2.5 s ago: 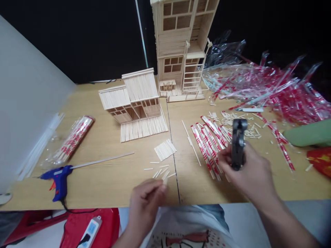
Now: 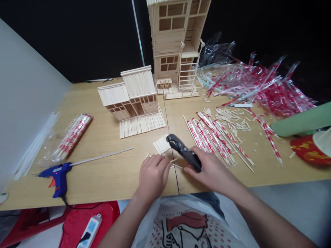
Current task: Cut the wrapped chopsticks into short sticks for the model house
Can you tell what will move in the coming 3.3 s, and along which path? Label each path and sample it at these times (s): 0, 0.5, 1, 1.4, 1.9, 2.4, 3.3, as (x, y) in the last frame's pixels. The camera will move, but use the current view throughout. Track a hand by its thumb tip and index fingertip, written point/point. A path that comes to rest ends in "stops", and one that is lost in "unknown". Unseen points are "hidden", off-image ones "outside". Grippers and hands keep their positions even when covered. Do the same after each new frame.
black hand cutter: (185, 153) (173, 153) (196, 141) (209, 133) (206, 130) (203, 130) (222, 136)
short wooden stick: (173, 161) (170, 164) (171, 154) (177, 150) (180, 152) (180, 147) (204, 124)
short wooden stick: (178, 166) (178, 161) (178, 156) (183, 147) (184, 146) (183, 145) (210, 121)
left hand: (170, 164)/(170, 164) (167, 166)/(168, 164) (173, 156)/(175, 159) (180, 152)/(182, 154) (180, 156)/(183, 156) (179, 153)/(181, 155) (203, 126)/(198, 129)
right hand: (187, 165)/(189, 159) (182, 167)/(181, 161) (181, 158)/(187, 151) (182, 147)/(191, 143) (182, 149)/(192, 141) (179, 149)/(190, 141) (216, 142)/(219, 152)

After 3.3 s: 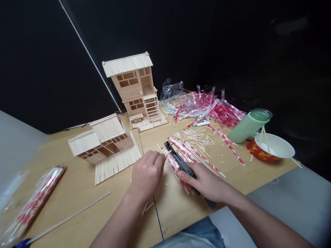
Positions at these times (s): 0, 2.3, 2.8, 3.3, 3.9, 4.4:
black hand cutter: (182, 164) (190, 123) (192, 123) (168, 148) (164, 152) (168, 149)
short wooden stick: (166, 156) hidden (150, 182) (154, 167) (154, 173) (156, 168)
short wooden stick: hidden hidden (183, 133) (155, 166) (156, 170) (157, 164)
right hand: (177, 172)/(184, 180) (196, 130)/(194, 125) (183, 135)/(185, 130) (155, 168)/(160, 157) (151, 173)/(159, 159) (152, 168)/(160, 157)

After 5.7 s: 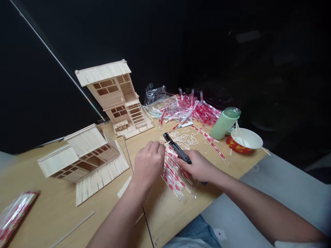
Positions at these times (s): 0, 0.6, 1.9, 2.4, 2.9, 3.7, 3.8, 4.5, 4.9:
black hand cutter: (179, 151) (189, 155) (187, 135) (150, 175) (138, 185) (142, 172) (144, 174) (145, 171) (145, 179)
short wooden stick: hidden hidden (110, 223) (137, 205) (138, 205) (136, 200) (137, 200) (135, 205) (127, 190)
short wooden stick: hidden hidden hidden (147, 198) (141, 206) (135, 201) (135, 199) (137, 200) (130, 188)
left hand: (162, 147)/(162, 151) (172, 157)/(173, 158) (111, 233)/(115, 232) (136, 211)/(139, 210) (136, 207)/(139, 210) (136, 206)/(140, 209) (137, 206)/(140, 210) (136, 208)/(140, 209) (125, 196)/(129, 197)
right hand: (175, 159)/(182, 165) (185, 163)/(193, 172) (189, 146)/(194, 141) (150, 199)/(150, 192) (147, 202)/(142, 198) (135, 203)/(138, 190) (134, 203)/(139, 190) (134, 202)/(141, 187) (135, 198)/(143, 190)

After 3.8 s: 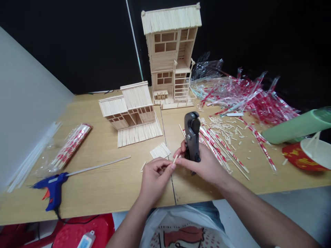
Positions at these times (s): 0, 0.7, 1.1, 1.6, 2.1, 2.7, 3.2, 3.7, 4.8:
black hand cutter: (192, 140) (194, 138) (189, 145) (203, 144) (224, 132) (258, 120) (225, 120) (220, 119) (206, 136)
short wooden stick: (175, 160) (175, 162) (171, 148) (187, 132) (186, 138) (184, 145) (166, 156) (149, 166) (183, 151)
short wooden stick: (178, 158) (177, 159) (173, 148) (191, 130) (214, 121) (194, 139) hidden hidden hidden
left hand: (175, 164)/(176, 168) (175, 165)/(177, 167) (169, 152)/(170, 154) (184, 136)/(183, 136) (208, 124)/(204, 127) (193, 141)/(188, 144) unknown
right hand: (177, 160)/(183, 152) (178, 159)/(184, 150) (179, 157)/(182, 154) (197, 148)/(200, 161) (216, 140)/(225, 149) (251, 129)/(255, 133) (226, 132)/(228, 130) (223, 134)/(223, 129) (186, 151)/(192, 146)

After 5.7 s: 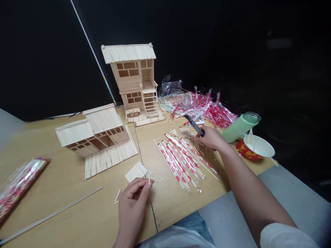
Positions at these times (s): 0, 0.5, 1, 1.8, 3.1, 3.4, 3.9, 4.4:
black hand cutter: (195, 126) (183, 124) (186, 139) (188, 136) (161, 156) (163, 151) (163, 153) (170, 150)
left hand: (151, 183)/(152, 194) (149, 185)/(150, 193) (152, 183)/(151, 197) (152, 186)/(152, 193) (153, 182)/(155, 184) (152, 181)/(155, 184) (153, 185)/(156, 185) (152, 176)/(155, 180)
right hand: (196, 139)/(198, 136) (188, 135)/(187, 133) (190, 150)/(189, 147) (192, 147)/(193, 144) (155, 175)/(157, 171) (151, 178)/(157, 167) (151, 180)/(158, 166) (153, 169)/(161, 162)

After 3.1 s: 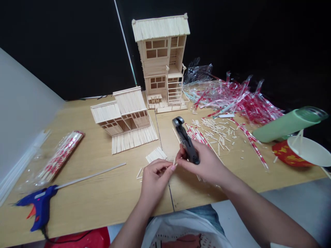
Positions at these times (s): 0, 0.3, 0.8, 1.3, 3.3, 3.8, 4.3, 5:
black hand cutter: (187, 142) (190, 138) (191, 139) (199, 137) (253, 120) (231, 113) (236, 121) (214, 137)
short wooden stick: (174, 162) (174, 160) (176, 166) (176, 157) hidden hidden hidden (190, 151)
short wooden stick: hidden hidden hidden hidden hidden hidden (221, 127) (193, 148)
right hand: (179, 160)/(182, 156) (176, 161)/(182, 152) (177, 163)/(183, 151) (180, 154)/(186, 148) (246, 130)/(249, 132) (231, 126)/(236, 123) (220, 128)/(225, 126) (196, 146)/(203, 144)

